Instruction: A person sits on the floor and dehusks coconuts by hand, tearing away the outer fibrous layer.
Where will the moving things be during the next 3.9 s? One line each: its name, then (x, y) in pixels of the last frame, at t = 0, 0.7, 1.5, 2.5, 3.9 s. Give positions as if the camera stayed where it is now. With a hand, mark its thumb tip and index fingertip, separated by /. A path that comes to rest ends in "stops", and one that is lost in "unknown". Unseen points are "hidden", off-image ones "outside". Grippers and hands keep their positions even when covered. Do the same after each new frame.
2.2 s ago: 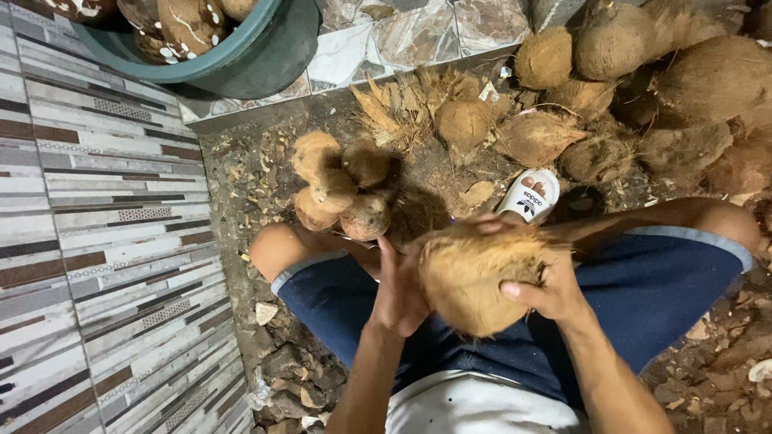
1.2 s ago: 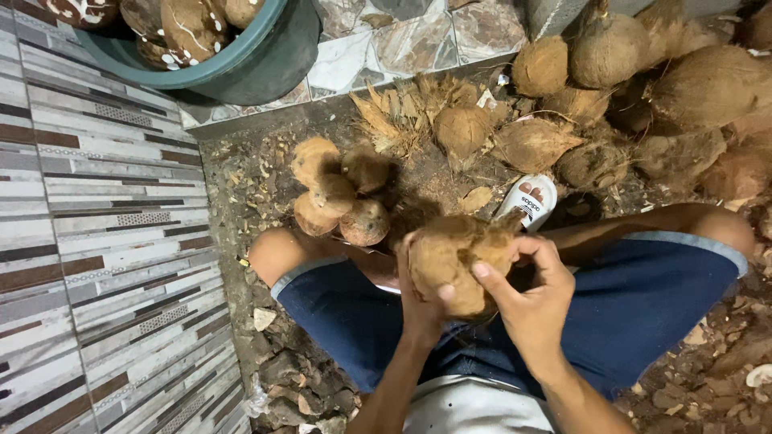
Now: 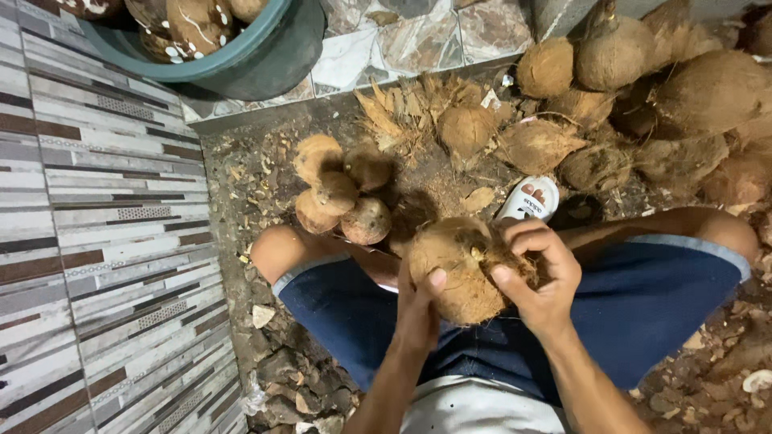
left hand: (451, 268)/(415, 236) (468, 294)/(419, 239) (464, 258)/(441, 223) (443, 255)/(447, 231) (435, 254)/(446, 236)
right hand: (494, 270)/(516, 267) (560, 225)/(531, 281) (560, 255)/(520, 302) (559, 241)/(539, 307) (511, 230)/(503, 285)

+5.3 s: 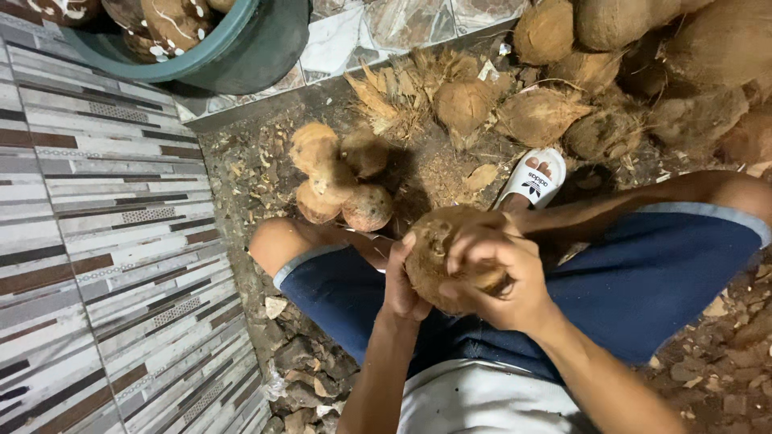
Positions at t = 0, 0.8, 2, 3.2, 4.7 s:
brown fibrous coconut: (446, 256) (448, 267) (462, 252) (455, 256) (371, 261)
tuft of coconut husk fiber: (491, 277) (495, 279) (520, 288) (572, 191) (611, 158)
left hand: (410, 232)/(440, 226) (409, 233)/(445, 226) (449, 240)/(441, 227) (422, 219)/(463, 222) (326, 252)/(357, 237)
right hand: (456, 292)/(470, 267) (465, 313)/(474, 265) (479, 285)/(502, 300) (592, 200)/(557, 251) (576, 176)/(566, 212)

